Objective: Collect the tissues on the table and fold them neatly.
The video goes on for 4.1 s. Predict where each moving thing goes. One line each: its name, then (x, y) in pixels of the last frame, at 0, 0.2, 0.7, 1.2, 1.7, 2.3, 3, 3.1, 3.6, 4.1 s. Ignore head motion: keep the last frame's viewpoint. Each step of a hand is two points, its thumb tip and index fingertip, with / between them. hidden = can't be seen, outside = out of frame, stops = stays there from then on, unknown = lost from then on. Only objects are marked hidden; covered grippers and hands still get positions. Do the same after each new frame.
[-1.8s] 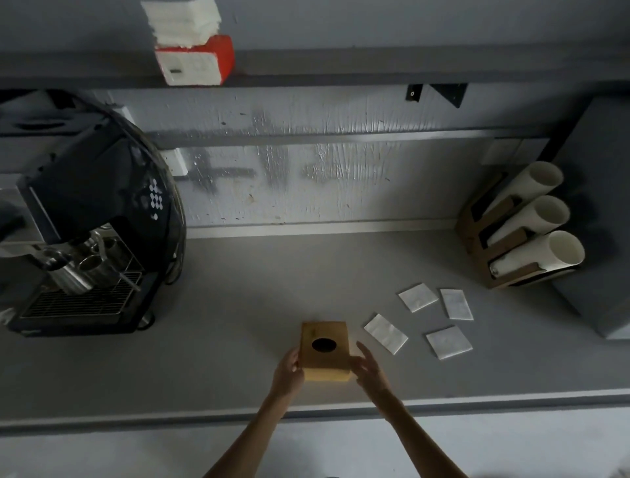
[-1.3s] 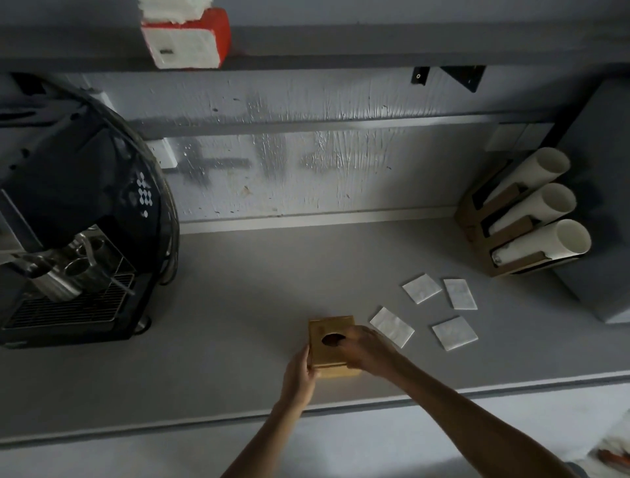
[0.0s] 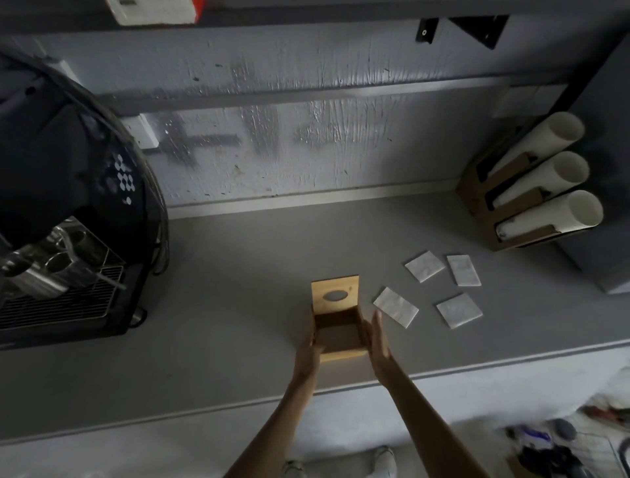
wooden tissue box with hinged lid: (339, 327) (338, 328) (340, 314) (339, 324) stops
white folded tissue: (459, 310) (459, 310) (459, 310) (455, 312) (456, 319) (464, 265) (463, 270) (462, 272) (458, 263) (425, 275)
white folded tissue: (464, 270) (464, 270) (464, 270) (464, 270) (464, 270) (464, 270) (469, 284) (469, 285) hidden hidden
white folded tissue: (425, 266) (425, 266) (425, 266) (425, 266) (425, 266) (425, 266) (425, 266) (425, 266) (425, 266) (419, 280)
left hand: (326, 346)/(330, 329) (324, 336)/(326, 332) (362, 338)/(341, 318) (320, 346)/(315, 318) stops
right hand: (379, 322)/(367, 319) (377, 319)/(363, 319) (420, 333)/(418, 326) (462, 298)/(450, 295) (453, 309)/(455, 306) (473, 262)/(474, 261) (470, 269)/(476, 265) (466, 273)/(475, 270) (464, 264)/(463, 256) (430, 262)/(412, 258)

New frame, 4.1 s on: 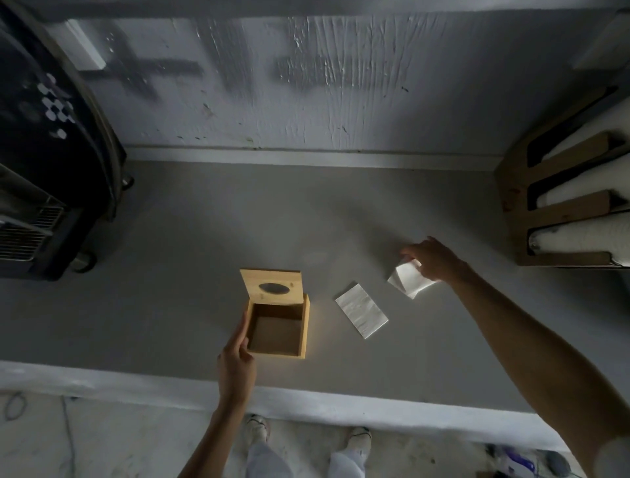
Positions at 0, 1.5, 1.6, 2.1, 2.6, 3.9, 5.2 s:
white folded tissue: (413, 277) (343, 354) (330, 380) (365, 342) (367, 355) (368, 363) (364, 368)
left hand: (242, 343)/(245, 312) (260, 372)/(241, 360) (294, 396)/(280, 383) (347, 353)/(345, 347) (364, 359)/(356, 345) (364, 371)/(359, 349) (352, 371)/(349, 337)
right hand: (423, 264)/(403, 253) (340, 359)/(364, 349) (327, 385)/(348, 381) (361, 367)/(378, 345) (387, 362)/(389, 351) (387, 387)/(380, 351) (388, 379)/(385, 368)

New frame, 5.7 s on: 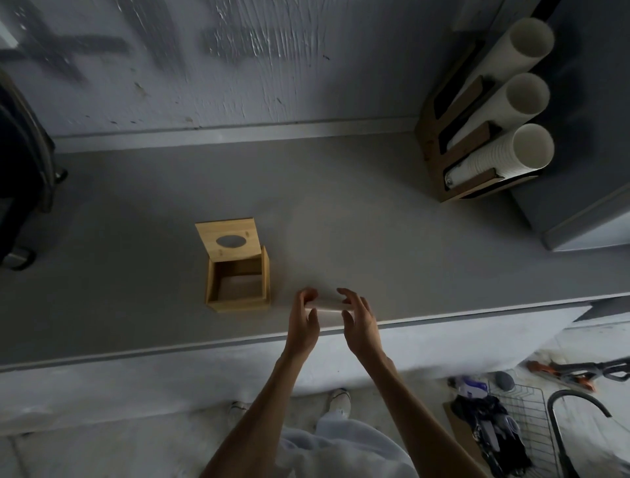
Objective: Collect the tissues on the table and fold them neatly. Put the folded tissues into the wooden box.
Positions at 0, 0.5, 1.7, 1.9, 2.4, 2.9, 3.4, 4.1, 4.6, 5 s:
white folded tissue: (328, 305) (334, 307) (329, 317) (328, 323) (269, 300) (228, 277) (231, 281) (235, 286) (230, 286) (225, 285)
left hand: (321, 300)/(315, 292) (323, 309)/(324, 296) (311, 320)/(313, 318) (309, 323)/(311, 323) (249, 302)/(250, 302) (214, 267)/(217, 264) (231, 275)/(228, 276) (218, 289)/(219, 279) (228, 301)/(198, 266) (227, 299)/(208, 273)
right hand: (349, 314)/(340, 291) (350, 315)/(340, 293) (347, 318)/(347, 314) (348, 323)/(347, 321) (296, 297)/(298, 289) (250, 263)/(253, 260) (243, 282)/(248, 284) (255, 280)/(260, 275) (231, 286)/(234, 284) (227, 291)/(237, 287)

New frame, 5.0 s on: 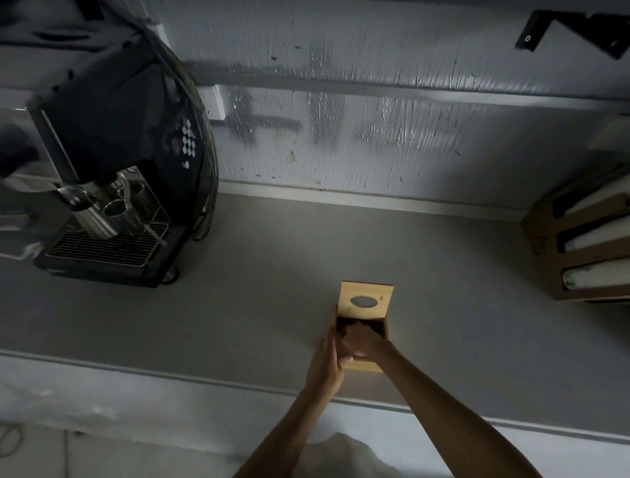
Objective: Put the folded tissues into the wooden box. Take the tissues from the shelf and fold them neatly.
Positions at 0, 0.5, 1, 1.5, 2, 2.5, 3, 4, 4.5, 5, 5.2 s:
thick stack of white tissues: hidden hidden hidden hidden outside outside outside outside outside (438, 119) (471, 243)
left hand: (350, 356)/(332, 325) (353, 337)/(344, 329) (331, 313)/(341, 320) (329, 302)/(320, 276) outside/(240, 4) outside outside outside outside (426, 140)/(414, 70) (458, 264)/(459, 221)
right hand: (346, 347)/(350, 344) (385, 332)/(378, 322) (401, 329)/(374, 327) (369, 307)/(385, 279) (258, 59)/outside outside outside outside outside (410, 148)/(399, 138) (474, 274)/(514, 211)

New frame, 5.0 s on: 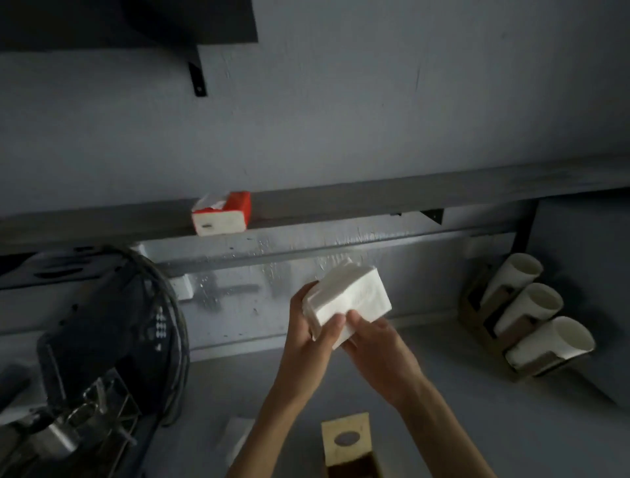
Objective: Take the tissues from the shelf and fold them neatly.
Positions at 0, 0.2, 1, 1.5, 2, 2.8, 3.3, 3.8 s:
thick stack of white tissues: (346, 301) (402, 365) outside outside outside outside outside outside
left hand: (343, 316)/(325, 281) (398, 386)/(387, 352) outside/(446, 470) outside/(429, 462) outside/(434, 477) outside outside outside
right hand: (336, 321)/(330, 309) (413, 390)/(420, 333) outside/(470, 476) outside/(470, 472) outside/(451, 476) outside outside (241, 438)/(259, 436)

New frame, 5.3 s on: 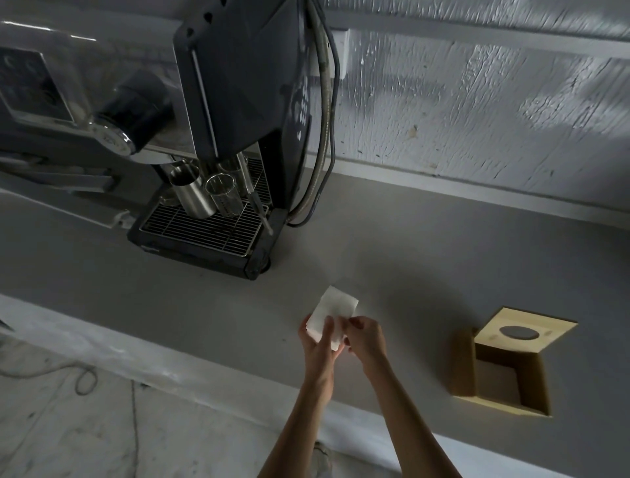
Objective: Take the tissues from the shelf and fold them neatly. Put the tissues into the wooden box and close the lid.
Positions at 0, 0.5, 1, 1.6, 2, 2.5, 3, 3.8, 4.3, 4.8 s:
thick stack of white tissues: (332, 316) (375, 365) outside outside outside outside outside (626, 439) outside (578, 476)
left hand: (334, 321)/(322, 314) (361, 383)/(358, 333) (613, 469)/outside (604, 443)/(617, 405) (605, 445)/(613, 401) (610, 450)/(623, 406) (613, 442)/(622, 408) (596, 434)/(605, 410) outside/(623, 440) (554, 468)/(554, 467)
right hand: (340, 319)/(341, 332) (382, 400)/(394, 351) outside outside outside outside outside outside outside outside/(588, 477)

